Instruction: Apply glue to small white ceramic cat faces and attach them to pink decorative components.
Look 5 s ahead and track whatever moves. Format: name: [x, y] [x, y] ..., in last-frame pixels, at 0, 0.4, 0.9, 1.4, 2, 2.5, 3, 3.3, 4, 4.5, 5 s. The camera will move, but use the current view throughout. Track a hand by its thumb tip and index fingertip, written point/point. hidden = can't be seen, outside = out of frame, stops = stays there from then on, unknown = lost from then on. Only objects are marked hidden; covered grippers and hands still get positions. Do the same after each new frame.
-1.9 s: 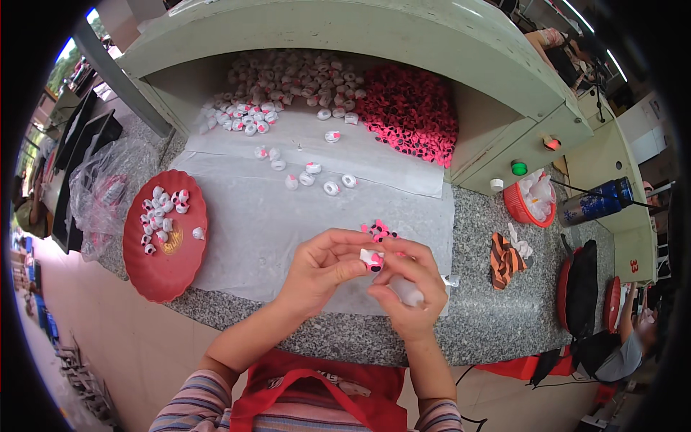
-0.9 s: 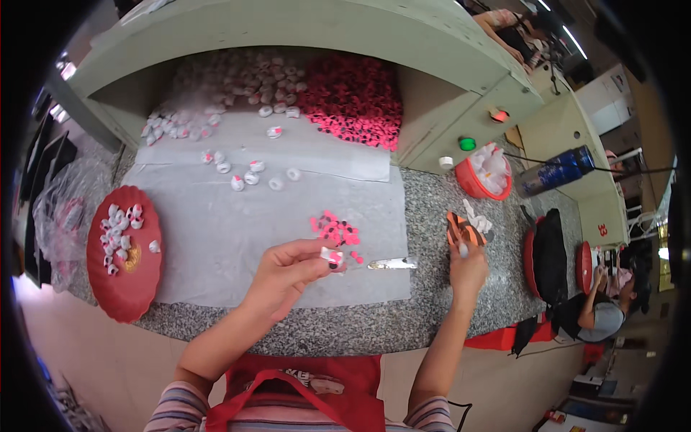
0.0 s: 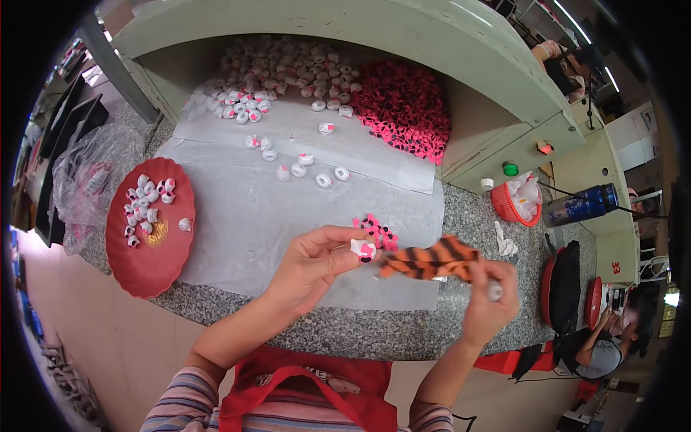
translucent glue bottle: [494, 291] [412, 285] [408, 277] [405, 277] [419, 278] [413, 274] [381, 273] [383, 258] [419, 279] [410, 295] [411, 296]
orange and black striped cloth: [434, 260] [480, 253] stops
white ceramic cat face: [363, 251] [370, 256] [369, 256] [368, 256] [381, 262] [378, 262] [340, 266] [281, 250] [168, 214] stops
white ceramic cat face: [283, 173] [283, 173] [283, 173] [283, 173] [283, 173] [283, 173] [283, 173] [283, 173] [363, 236] [355, 238] [354, 238]
left hand: [353, 259]/[365, 233] [361, 269]/[372, 239] [362, 268]/[374, 239] [360, 269]/[372, 241] [369, 269]/[374, 246] [369, 274]/[374, 247] [330, 273]/[328, 257] [198, 203]/[189, 187] [353, 247]/[358, 218] [351, 250]/[349, 221] [350, 250]/[350, 223]
right hand: [474, 264]/[483, 264] [382, 277]/[383, 251] [376, 271]/[380, 251] [373, 270]/[379, 255] [380, 270]/[393, 255] [377, 269]/[385, 253] [345, 268]/[357, 259] [361, 262]/[376, 239] [411, 282]/[422, 255] [399, 297]/[414, 277] [395, 295]/[411, 278]

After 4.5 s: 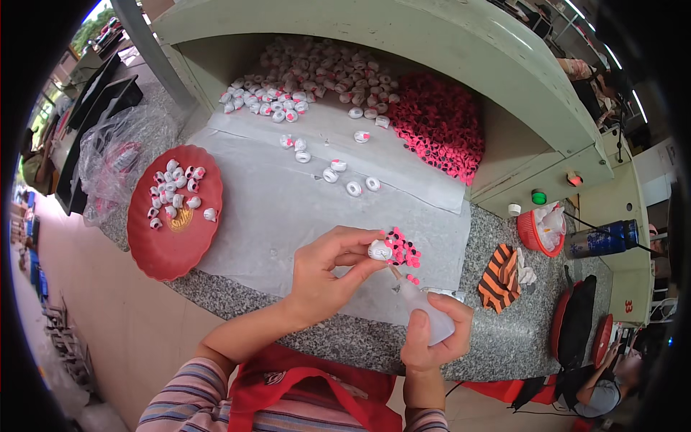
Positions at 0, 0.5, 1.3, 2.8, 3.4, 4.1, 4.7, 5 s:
translucent glue bottle: [426, 314] [428, 315] [428, 316] [428, 318] [404, 269] [427, 284] [422, 289] [421, 289]
white ceramic cat face: [380, 251] [380, 251] [379, 251] [381, 251] [350, 211] [387, 256] [389, 262] [388, 264]
left hand: [375, 262]/[377, 233] [374, 262]/[377, 235] [375, 261]/[377, 236] [373, 265]/[377, 234] [347, 227]/[344, 197] [375, 264]/[389, 241] [380, 269]/[392, 250] [380, 271]/[390, 254]
right hand: [416, 315]/[434, 297] [413, 312]/[430, 297] [415, 310]/[429, 297] [415, 313]/[429, 299] [390, 264]/[395, 256] [397, 268]/[405, 264] [392, 274]/[401, 261] [391, 275]/[400, 262]

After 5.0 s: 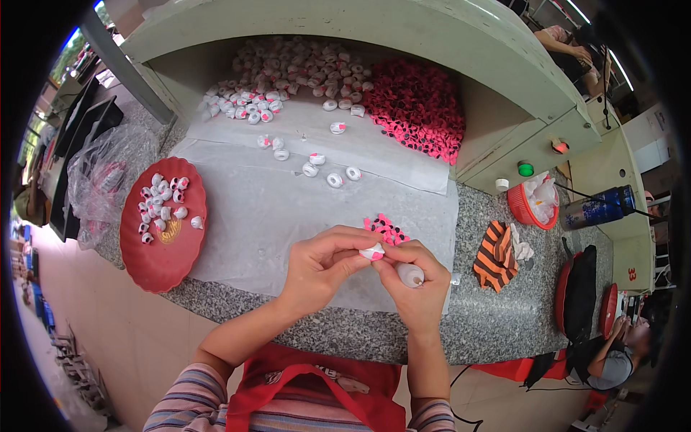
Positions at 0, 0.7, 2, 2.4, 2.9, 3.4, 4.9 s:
translucent glue bottle: [410, 274] [412, 271] [421, 267] [393, 267] [403, 256] [422, 298] [409, 298]
white ceramic cat face: [373, 252] [373, 250] [379, 263] [334, 248] [174, 198] stops
white ceramic cat face: [335, 180] [335, 180] [335, 180] [335, 180] [335, 179] [356, 234] [360, 240]
left hand: [365, 260]/[373, 242] [364, 259]/[374, 237] [374, 275]/[372, 251] [325, 256]/[325, 241] [334, 181]/[336, 165] [356, 247]/[354, 211] [360, 253]/[359, 223]
right hand: [378, 263]/[385, 249] [377, 263]/[385, 249] [392, 266]/[391, 252] [359, 261]/[366, 253] [379, 256]/[396, 232] [406, 298]/[425, 277] [393, 293]/[407, 279]

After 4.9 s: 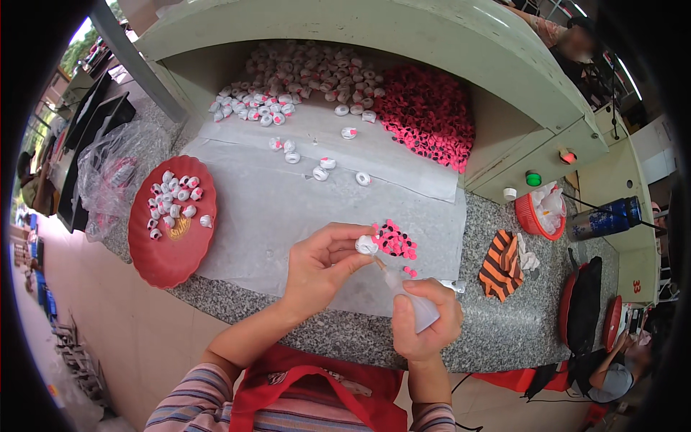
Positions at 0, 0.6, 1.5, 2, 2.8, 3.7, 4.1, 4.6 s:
translucent glue bottle: [413, 303] [416, 306] [418, 307] [424, 308] [484, 302] [453, 323] [429, 362] [429, 359]
orange and black striped cloth: [501, 266] [501, 266] [501, 266] [501, 266] [454, 290] [492, 293] stops
white ceramic cat face: [367, 245] [366, 244] [367, 246] [371, 247] [402, 280] [384, 298] [373, 299] [368, 293]
left hand: [367, 257]/[367, 228] [363, 258]/[365, 229] [361, 260]/[365, 229] [366, 262]/[370, 231] [390, 287]/[400, 265] [371, 305]/[383, 270] [360, 306]/[369, 265] [356, 302]/[363, 262]
right hand: [398, 298]/[412, 285] [402, 298]/[414, 285] [404, 297]/[419, 285] [408, 298]/[420, 285] [463, 287]/[463, 283] [448, 323]/[476, 301] [415, 357]/[431, 342] [412, 350]/[427, 338]

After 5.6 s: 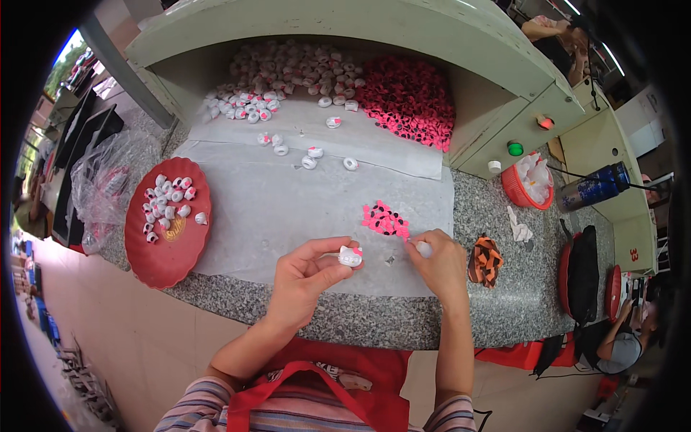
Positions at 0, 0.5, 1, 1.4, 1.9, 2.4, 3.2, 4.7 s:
translucent glue bottle: [423, 249] [420, 285] [412, 290] [413, 288] [413, 288] [407, 285] [417, 285] [395, 269]
white ceramic cat face: [350, 256] [369, 265] [370, 268] [368, 270] [369, 270] [366, 269] [373, 283] [353, 269]
small pink and black decoration: [408, 241] [370, 275] [373, 273] [372, 275] [373, 276] [369, 274] [374, 276] hidden
left hand: [343, 269]/[344, 239] [361, 280]/[368, 252] [361, 280]/[369, 257] [361, 279]/[368, 263] [359, 280]/[367, 263] [359, 277]/[364, 256] [369, 295]/[366, 271] [354, 281]/[350, 258]
right hand: [414, 251]/[419, 244] [378, 280]/[387, 272] [375, 281]/[381, 263] [373, 282]/[380, 266] [373, 282]/[380, 268] [370, 280]/[380, 269] [378, 284]/[386, 275] [358, 269]/[359, 261]

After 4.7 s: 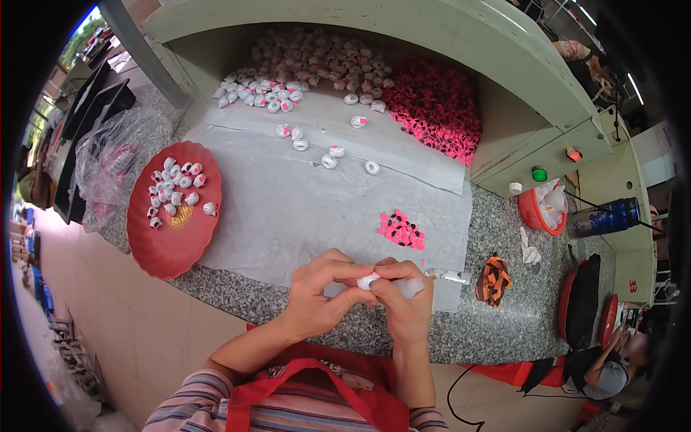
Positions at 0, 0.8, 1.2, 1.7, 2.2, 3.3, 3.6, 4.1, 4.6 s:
translucent glue bottle: [410, 286] [403, 279] [424, 315] [416, 332] [414, 336] [422, 335] [418, 335] [429, 257] [442, 257]
white ceramic cat face: [328, 161] [327, 160] [364, 253] [357, 264] [357, 264] [357, 263] [358, 265] [360, 258] [359, 255]
left hand: [368, 293]/[367, 271] [335, 168]/[334, 150] [362, 269]/[366, 235] [359, 281]/[357, 247] [356, 279]/[357, 247] [354, 282]/[357, 244] [353, 283]/[358, 245] [356, 275]/[360, 243] [358, 271]/[359, 237]
right hand: [373, 282]/[375, 274] [385, 283]/[406, 261] [409, 317]/[428, 291] [398, 327]/[420, 311] [395, 330]/[416, 316] [404, 327]/[425, 314] [401, 328]/[418, 315] [421, 254]/[422, 246] [420, 250]/[428, 241]

